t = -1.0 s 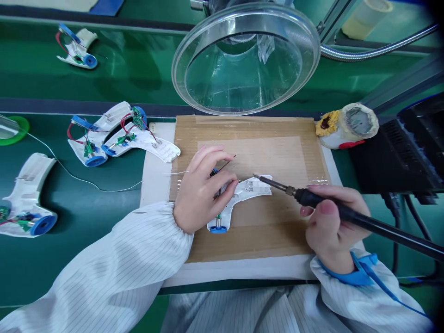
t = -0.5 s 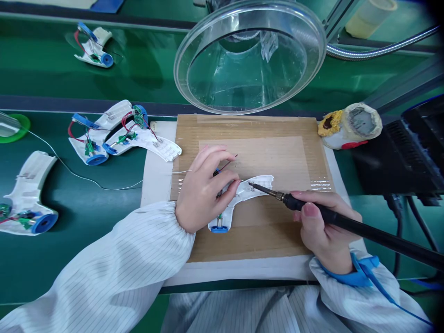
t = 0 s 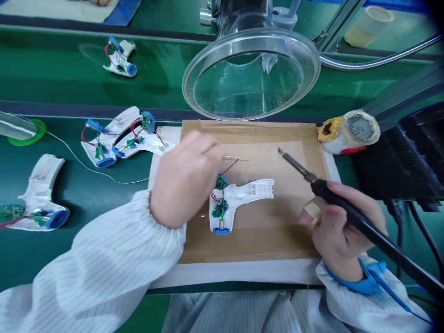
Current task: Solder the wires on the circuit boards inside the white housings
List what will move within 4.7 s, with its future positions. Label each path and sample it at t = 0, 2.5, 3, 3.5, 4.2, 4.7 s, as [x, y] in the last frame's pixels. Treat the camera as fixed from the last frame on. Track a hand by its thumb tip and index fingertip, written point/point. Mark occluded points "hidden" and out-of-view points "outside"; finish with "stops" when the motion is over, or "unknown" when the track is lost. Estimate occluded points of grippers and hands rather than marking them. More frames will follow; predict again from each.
black soldering iron: [350, 213] [331, 213] [330, 217] [307, 206] [291, 200] [303, 202]
white housing with circuit board: [232, 197] [238, 195] [239, 194] [241, 194] [82, 156] [35, 36]
left hand: [217, 154]/[221, 158] [240, 188]/[243, 194] [239, 188]/[242, 195] [241, 189]/[243, 195] [68, 106]/[98, 131] [141, 123]/[149, 136]
right hand: [312, 203]/[317, 187] [296, 202]/[290, 186] [304, 202]/[289, 200] [274, 196]/[275, 177] [262, 218]/[271, 198] [275, 218]/[290, 198]

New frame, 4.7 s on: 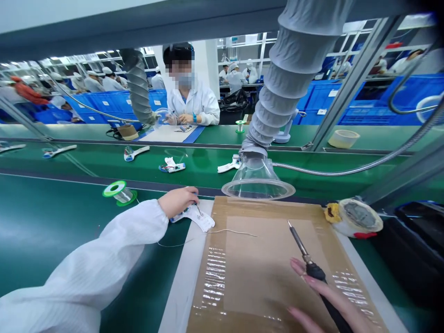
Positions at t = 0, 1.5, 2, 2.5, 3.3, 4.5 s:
black soldering iron: [321, 285] [345, 286] [346, 303] [348, 305] [341, 299] [307, 285]
thin solder wire: [205, 234] [211, 235] [210, 237] [211, 237] [211, 235] [219, 214]
white housing with circuit board: [192, 214] [257, 266] [258, 265] [258, 264] [256, 263] [260, 263]
left hand: [198, 199]/[198, 207] [254, 252]/[256, 257] [252, 251]/[254, 257] [253, 247]/[255, 253] [247, 236]/[249, 240] [253, 254]/[258, 262]
right hand: [300, 305]/[303, 276] [313, 270]/[309, 253] [318, 285]/[308, 280] [321, 286]/[308, 279] [314, 281]/[304, 274] [288, 270]/[282, 247]

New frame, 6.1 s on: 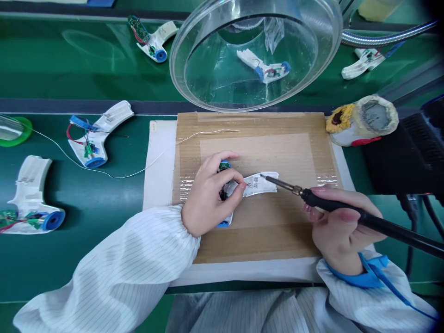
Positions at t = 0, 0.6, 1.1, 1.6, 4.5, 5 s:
black soldering iron: hidden [341, 196] [302, 206] hidden [346, 190] [385, 209]
white housing with circuit board: [238, 189] [239, 189] [240, 191] [241, 190] outside outside

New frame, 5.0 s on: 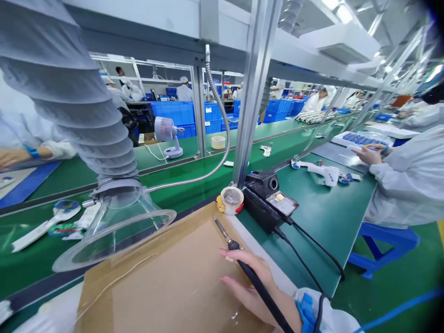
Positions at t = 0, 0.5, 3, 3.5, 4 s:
black soldering iron: [250, 273] [260, 289] hidden [230, 312] hidden
thin solder wire: [108, 288] [108, 288] outside outside outside
right hand: [225, 278]/[226, 258] [229, 297]/[226, 268] unknown

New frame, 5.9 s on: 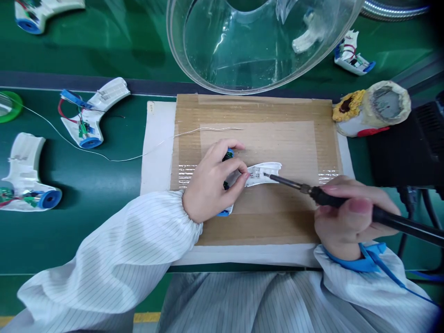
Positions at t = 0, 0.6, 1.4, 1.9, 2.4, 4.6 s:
black soldering iron: [361, 209] [307, 190] [336, 194] hidden hidden [332, 176]
right hand: [361, 201]/[329, 187] [271, 183]/[276, 162] [301, 183]/[297, 165] unknown

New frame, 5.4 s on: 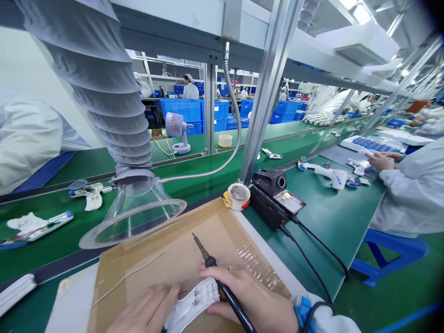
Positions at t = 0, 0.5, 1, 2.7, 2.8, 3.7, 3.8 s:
black soldering iron: [228, 291] [236, 287] [244, 262] [246, 289] [245, 288] [243, 280] [243, 279]
thin solder wire: [121, 279] [105, 313] outside outside outside outside outside
white housing with circuit board: [186, 309] outside outside [176, 328] [176, 327] stops
right hand: [209, 320]/[199, 277] [217, 303]/[202, 271] [225, 264]/[221, 252] [231, 289]/[226, 287] [228, 287]/[224, 286] unknown

